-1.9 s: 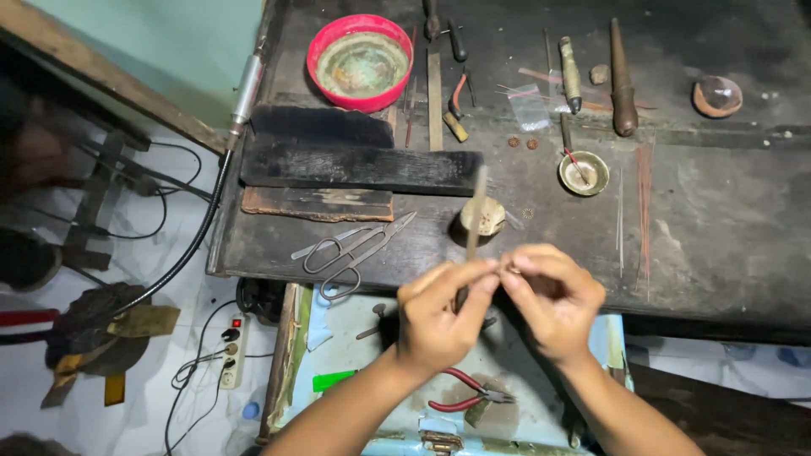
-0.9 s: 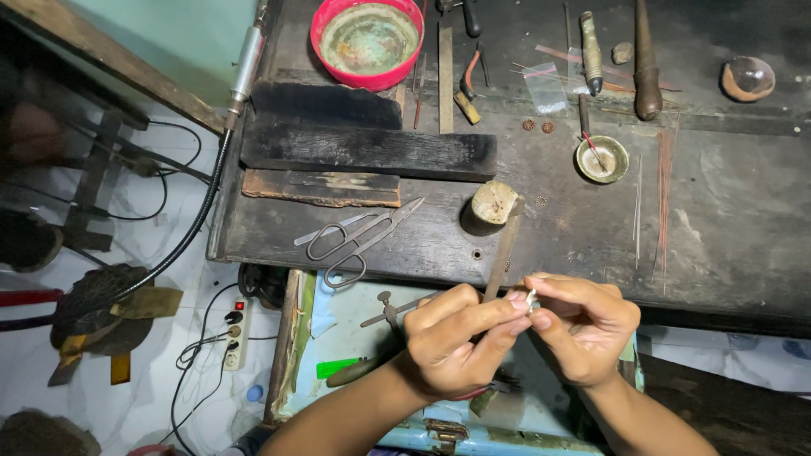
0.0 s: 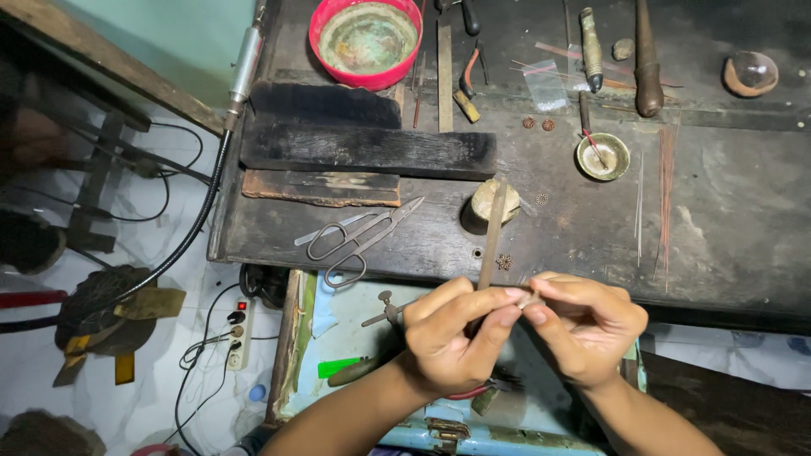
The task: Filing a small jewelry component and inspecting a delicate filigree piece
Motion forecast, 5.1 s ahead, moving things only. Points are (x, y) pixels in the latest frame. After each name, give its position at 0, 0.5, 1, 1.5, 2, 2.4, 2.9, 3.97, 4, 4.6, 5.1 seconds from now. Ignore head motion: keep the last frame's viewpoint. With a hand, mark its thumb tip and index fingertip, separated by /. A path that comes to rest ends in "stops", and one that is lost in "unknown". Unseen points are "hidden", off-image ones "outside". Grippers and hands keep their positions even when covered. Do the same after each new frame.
flat metal hand file: (488, 260) (497, 259) (501, 261) (507, 256) (506, 250) (480, 229) (483, 255) (495, 234) (498, 224) (500, 226) (494, 245)
small silver ring band: (528, 300) (519, 314) (518, 315) (527, 312) (523, 308) (510, 261) (516, 215) stops
left hand: (511, 309)/(514, 292) (504, 303)/(518, 290) (509, 306)/(523, 294) (511, 308)/(520, 298) (509, 301)/(516, 305) (498, 258)/(506, 262) (471, 271)/(484, 244) (490, 248)/(503, 223) (493, 238)/(507, 215) (498, 243)/(509, 217) (491, 269)/(499, 241)
right hand: (532, 306)/(540, 287) (511, 331)/(536, 307) (518, 330)/(540, 303) (522, 332)/(531, 294) (523, 327)/(532, 294) (512, 263)/(518, 260) (524, 214)/(531, 207) (521, 214)/(527, 231) stops

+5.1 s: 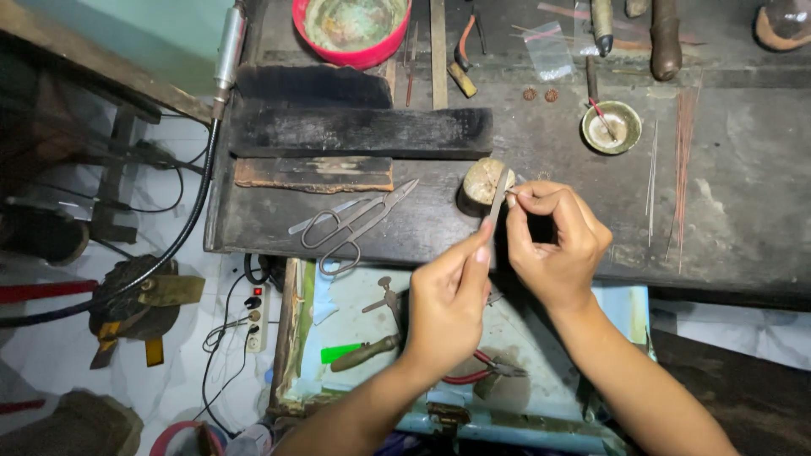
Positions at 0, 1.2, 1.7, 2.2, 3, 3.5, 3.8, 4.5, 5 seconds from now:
flat metal hand file: (489, 228) (495, 207) (471, 196) (486, 253) (491, 253) (493, 251) (482, 239) (484, 235) (482, 233)
small silver ring band: (511, 191) (509, 191) (508, 199) (541, 292) (532, 293) (525, 295) (530, 282) (513, 201) (512, 194)
left hand: (485, 253)/(494, 223) (489, 223)/(497, 195) (481, 219)/(473, 180) (509, 298)/(514, 287) (518, 309)/(515, 293) (524, 315)/(513, 302) (507, 295)/(507, 283) (468, 258)/(484, 229) (469, 253)/(484, 221)
right hand: (519, 193)/(525, 213) (519, 193)/(525, 212) (512, 200)/(522, 214) (536, 293)/(558, 293) (541, 309)/(548, 286) (542, 315)/(533, 289) (534, 296)/(551, 276) (515, 200)/(524, 205) (515, 194)/(523, 206)

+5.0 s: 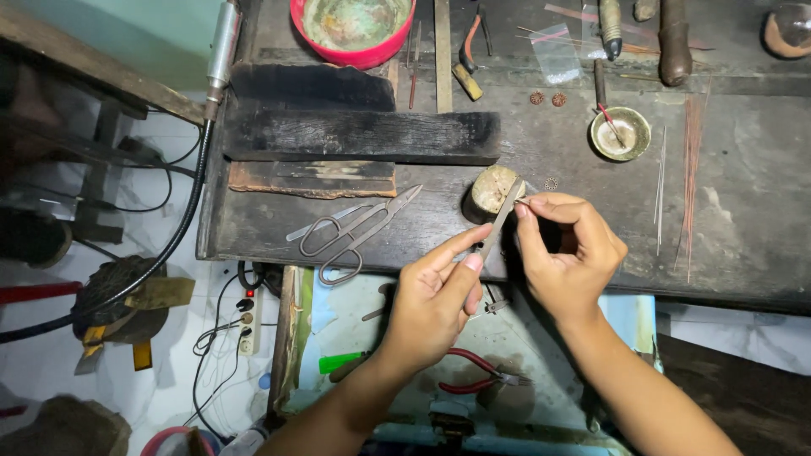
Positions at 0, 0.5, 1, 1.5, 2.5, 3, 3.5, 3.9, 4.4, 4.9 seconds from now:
flat metal hand file: (489, 241) (509, 206) (500, 231) (493, 228) (510, 202) (511, 199) (512, 197) (509, 202) (510, 200) (515, 238)
small silver ring band: (521, 201) (522, 200) (524, 199) (524, 200) (523, 200) (523, 200) (522, 201) (521, 201) (523, 200) (563, 292)
left hand: (475, 261)/(491, 229) (498, 220)/(514, 192) (489, 260)/(501, 230) (482, 262)/(492, 228) (502, 220)/(515, 188) (506, 215)/(519, 181) (506, 213)/(518, 181) (505, 233)/(514, 202) (505, 215)/(518, 187) (542, 296)/(539, 289)
right hand: (524, 201)/(532, 213) (527, 199)/(534, 218) (529, 201)/(538, 218) (526, 198)/(536, 218) (530, 197)/(536, 221) (530, 198)/(535, 222) (529, 197)/(535, 223) (527, 196)/(533, 222) (525, 198)/(532, 222) (561, 290)/(582, 291)

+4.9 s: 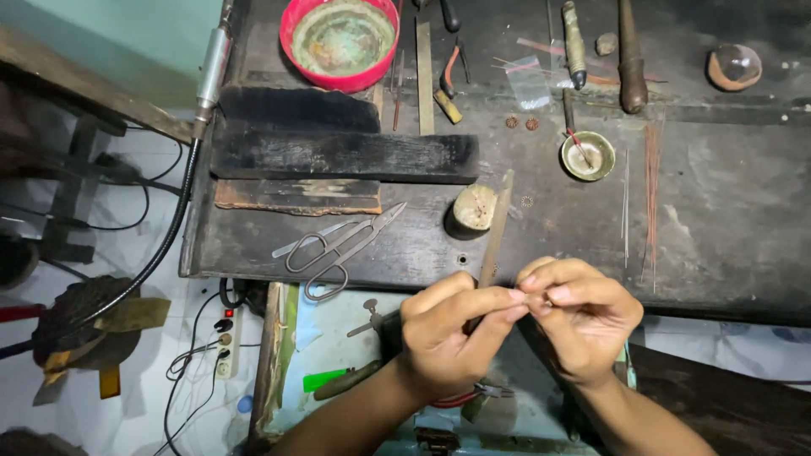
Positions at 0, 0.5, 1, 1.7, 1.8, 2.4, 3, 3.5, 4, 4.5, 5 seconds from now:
flat metal hand file: (492, 251) (494, 263) (495, 252) (498, 248) (494, 250) (456, 340) (431, 398) stops
small silver ring band: (537, 301) (536, 312) (526, 315) (526, 301) (543, 283) (518, 248) (454, 278) (454, 264) (477, 303) stops
copper filigree ornament: hidden hidden hidden hidden (496, 273) hidden hidden (481, 267) (497, 297) (507, 291) (495, 302)
left hand: (519, 305)/(515, 298) (521, 318)/(516, 312) (514, 313)/(517, 295) (513, 306)/(518, 276) (504, 296)/(485, 235) (472, 367)/(477, 349) (460, 252)/(465, 258) (441, 242)/(455, 265) (468, 304)/(469, 307) (463, 308)/(469, 313) (465, 308)/(476, 317)
right hand: (536, 300)/(555, 300) (540, 315)/(558, 308) (530, 333)/(546, 322) (525, 318)/(550, 307) (536, 296)/(577, 283) (524, 255)/(526, 248) (505, 254)/(502, 240) (489, 274)/(479, 253) (501, 309)/(508, 285) (511, 301)/(520, 277) (502, 313)/(519, 296)

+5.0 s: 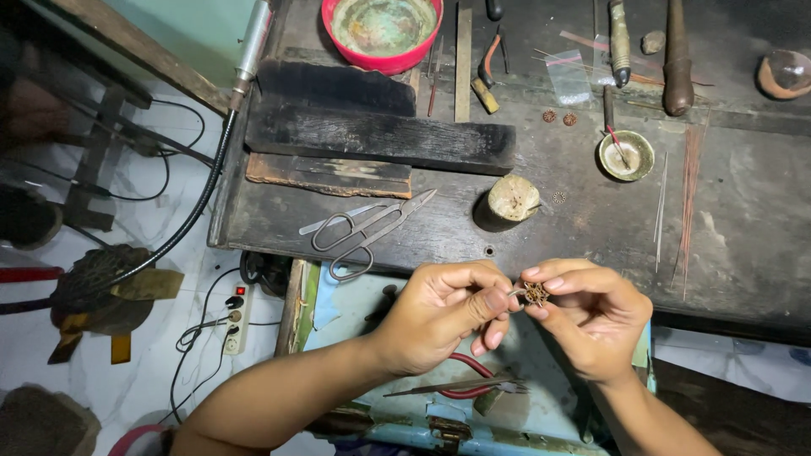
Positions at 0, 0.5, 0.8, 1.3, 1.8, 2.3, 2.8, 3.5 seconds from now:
right hand: (534, 308)/(554, 291) (524, 306)/(540, 293) (520, 312)/(539, 299) (528, 315)/(542, 302) (543, 311)/(561, 295) (541, 308)/(559, 293) (535, 307)/(555, 292) (528, 305)/(544, 294)

